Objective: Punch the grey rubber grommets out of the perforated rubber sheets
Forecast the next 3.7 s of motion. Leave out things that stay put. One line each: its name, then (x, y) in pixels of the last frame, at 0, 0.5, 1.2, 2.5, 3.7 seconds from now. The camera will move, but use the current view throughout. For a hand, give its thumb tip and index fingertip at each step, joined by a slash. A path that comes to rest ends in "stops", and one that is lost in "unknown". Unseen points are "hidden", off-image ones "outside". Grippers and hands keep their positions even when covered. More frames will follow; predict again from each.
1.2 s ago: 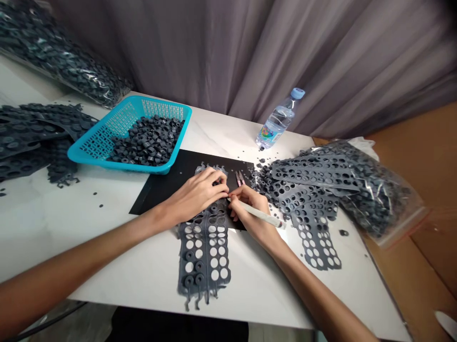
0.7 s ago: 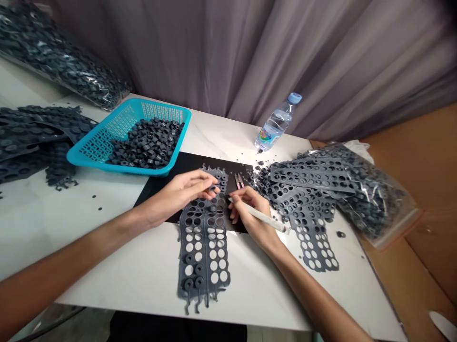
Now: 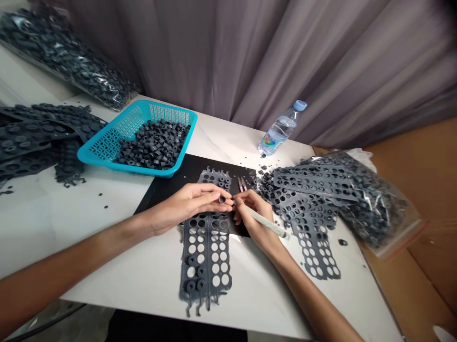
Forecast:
grey rubber grommet: hidden hidden (219, 197) (217, 185) hidden
left hand: (223, 189)/(231, 195) (199, 171)/(203, 169) (220, 205)/(223, 197) (216, 180)/(220, 181) (216, 181)/(218, 176)

